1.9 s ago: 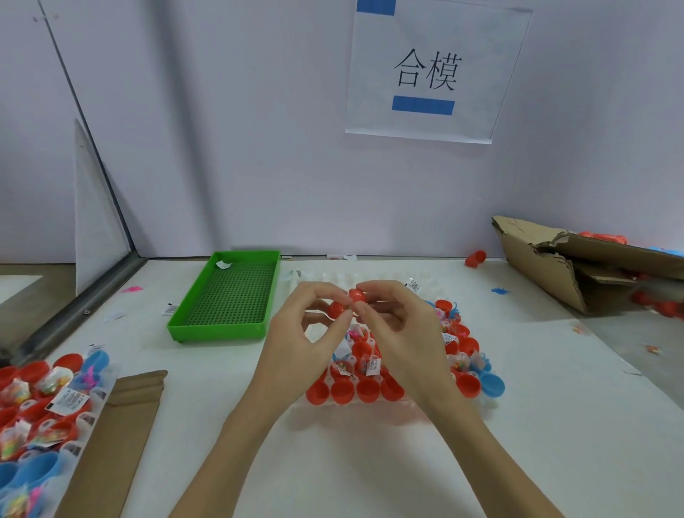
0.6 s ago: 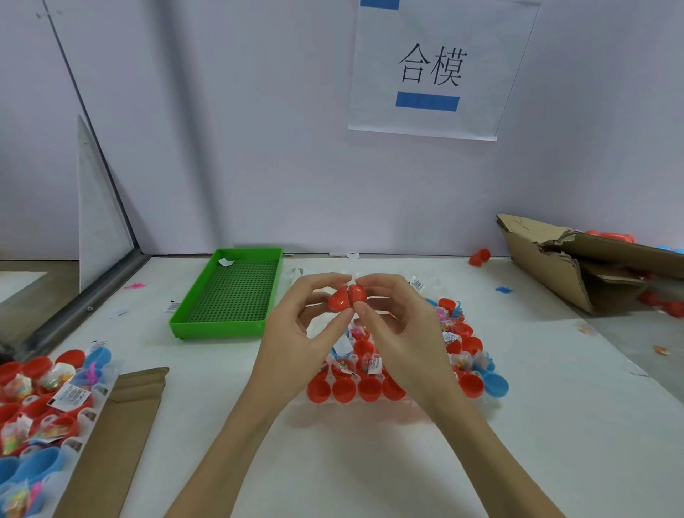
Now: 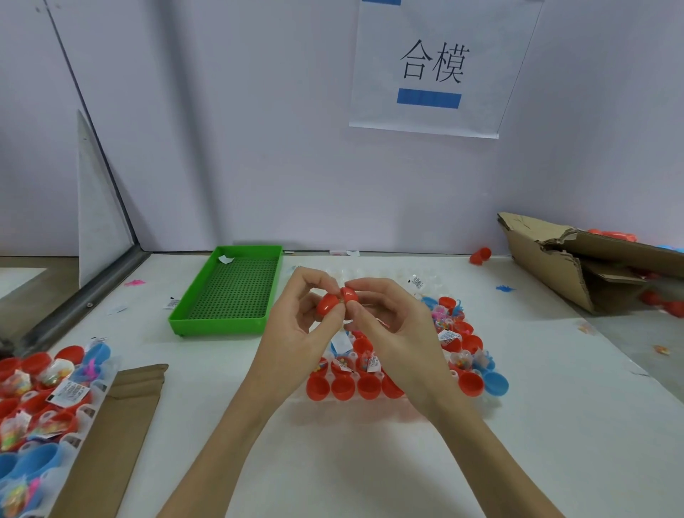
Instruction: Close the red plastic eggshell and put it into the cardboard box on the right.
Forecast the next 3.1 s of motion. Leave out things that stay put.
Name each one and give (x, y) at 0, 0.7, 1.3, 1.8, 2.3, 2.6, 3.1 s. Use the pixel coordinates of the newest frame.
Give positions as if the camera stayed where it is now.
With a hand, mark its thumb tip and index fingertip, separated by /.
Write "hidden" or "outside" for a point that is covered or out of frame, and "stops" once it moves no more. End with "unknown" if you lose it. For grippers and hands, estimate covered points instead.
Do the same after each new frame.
left hand: (345, 306)/(336, 294) (353, 299)/(344, 279) (333, 296)/(340, 288) (331, 291)/(342, 285) (329, 306)/(336, 298) (336, 300)/(345, 280) (343, 302)/(345, 281)
right hand: (347, 302)/(348, 284) (356, 295)/(355, 274) (349, 301)/(348, 283) (349, 299)/(350, 280) (343, 311)/(337, 293) (354, 298)/(351, 285) (358, 302)/(354, 283)

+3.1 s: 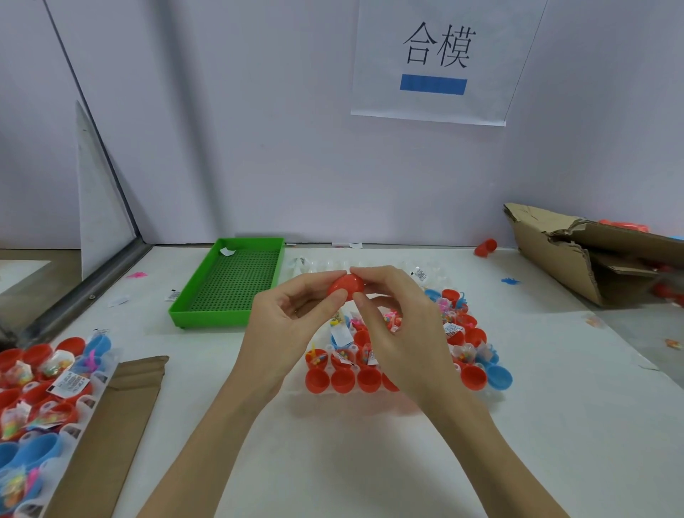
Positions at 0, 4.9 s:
left hand: (342, 294)/(345, 272) (354, 285)/(375, 307)

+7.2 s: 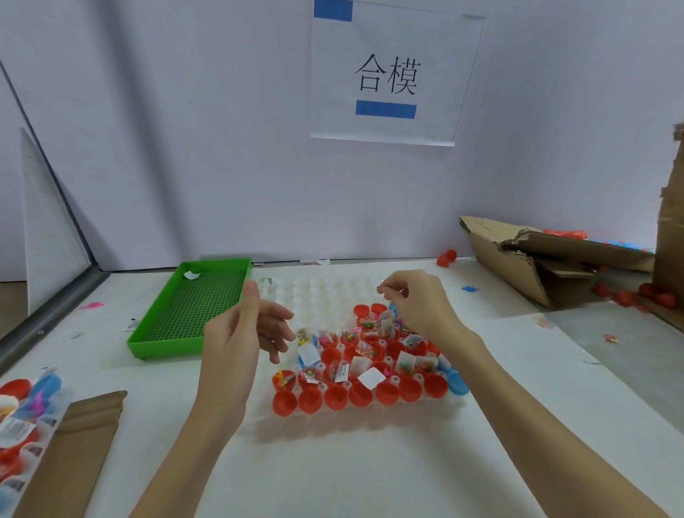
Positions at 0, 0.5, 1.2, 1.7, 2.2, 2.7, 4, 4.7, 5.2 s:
red plastic eggshell: (363, 317) (362, 316) (335, 325) (318, 321) (327, 315) (326, 313) (312, 314) (311, 317) (300, 323)
left hand: (250, 281)/(292, 318) (254, 283)/(291, 321) (335, 336)/(324, 328) (308, 314)/(308, 304) (323, 323)/(319, 304) (318, 322)/(326, 306) (300, 309)/(303, 305) (313, 325)/(319, 302) (301, 322)/(300, 325)
right hand: (388, 286)/(379, 288) (362, 296)/(362, 298) (347, 300)/(344, 304) (332, 302)/(329, 296) (342, 302)/(334, 293) (344, 299)/(337, 291) (321, 307)/(317, 292) (329, 303)/(327, 294) (317, 314)/(313, 300)

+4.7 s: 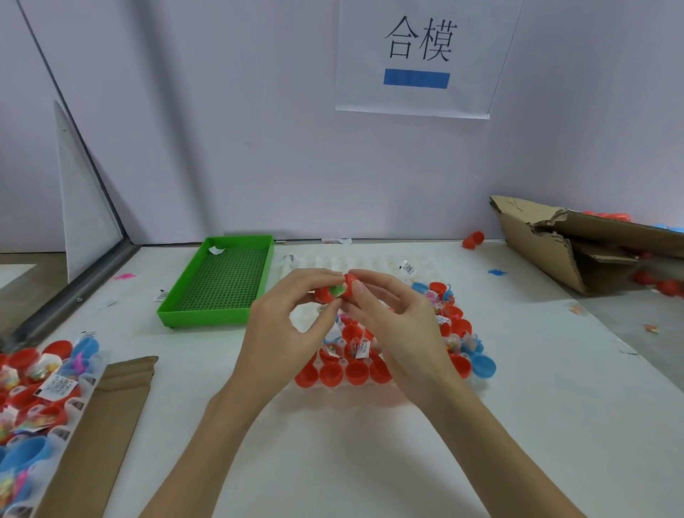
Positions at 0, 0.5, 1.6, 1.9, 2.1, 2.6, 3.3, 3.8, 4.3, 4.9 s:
left hand: (335, 301)/(343, 277) (324, 298)/(323, 300) (335, 293)/(335, 280) (324, 297)/(329, 289) (331, 291)/(324, 274) (339, 296)/(341, 278) (340, 299)/(342, 270) (344, 297)/(343, 266) (337, 286)/(339, 272) (333, 287)/(335, 285)
right hand: (353, 279)/(350, 270) (340, 290)/(336, 275) (350, 279)/(346, 270) (339, 288)/(339, 275) (343, 286)/(343, 272) (352, 281)/(346, 267) (352, 288)/(347, 267) (357, 286)/(349, 267) (354, 282)/(349, 265) (347, 287)/(347, 276)

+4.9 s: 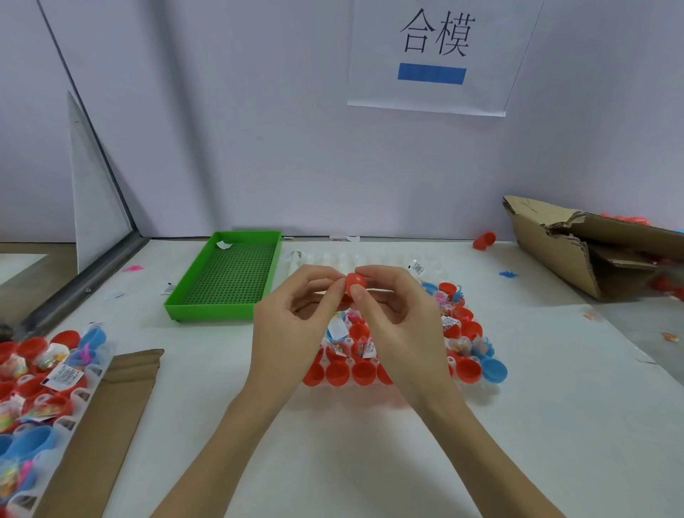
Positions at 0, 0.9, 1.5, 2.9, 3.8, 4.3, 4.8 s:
left hand: (342, 284)/(344, 282) (341, 290)/(343, 280) (351, 297)/(350, 268) (346, 314)/(357, 277) (334, 307)/(342, 281) (341, 312)/(351, 281) (346, 312)/(353, 281)
right hand: (357, 285)/(357, 273) (351, 293)/(351, 278) (361, 283)/(358, 269) (341, 299)/(353, 283) (334, 301)/(350, 281) (335, 297)/(348, 277) (339, 299)/(344, 284)

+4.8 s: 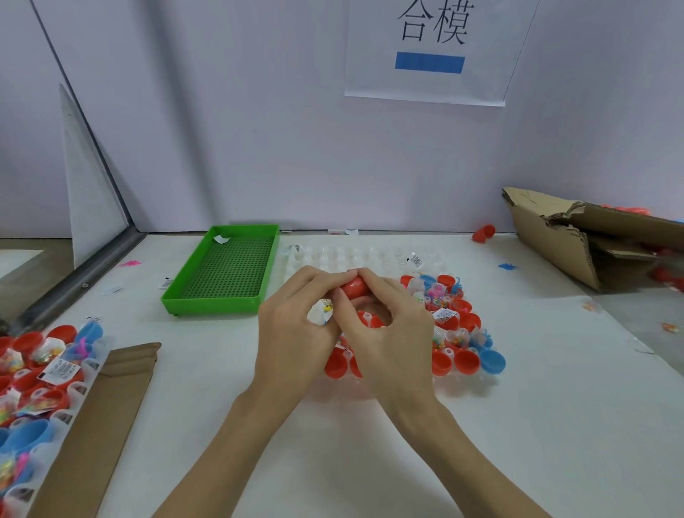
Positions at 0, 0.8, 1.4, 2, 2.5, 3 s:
red plastic eggshell: (354, 287) (353, 288) (357, 289) (333, 273) (346, 278) (347, 282)
left hand: (343, 304)/(350, 272) (350, 298)/(348, 273) (361, 296)/(354, 273) (321, 256)/(335, 265) (344, 274)/(346, 262) (345, 275)/(345, 265)
right hand: (336, 291)/(340, 276) (330, 295)/(347, 266) (336, 290)/(340, 280) (339, 298)/(340, 244) (357, 270)/(350, 263) (359, 274)/(341, 264)

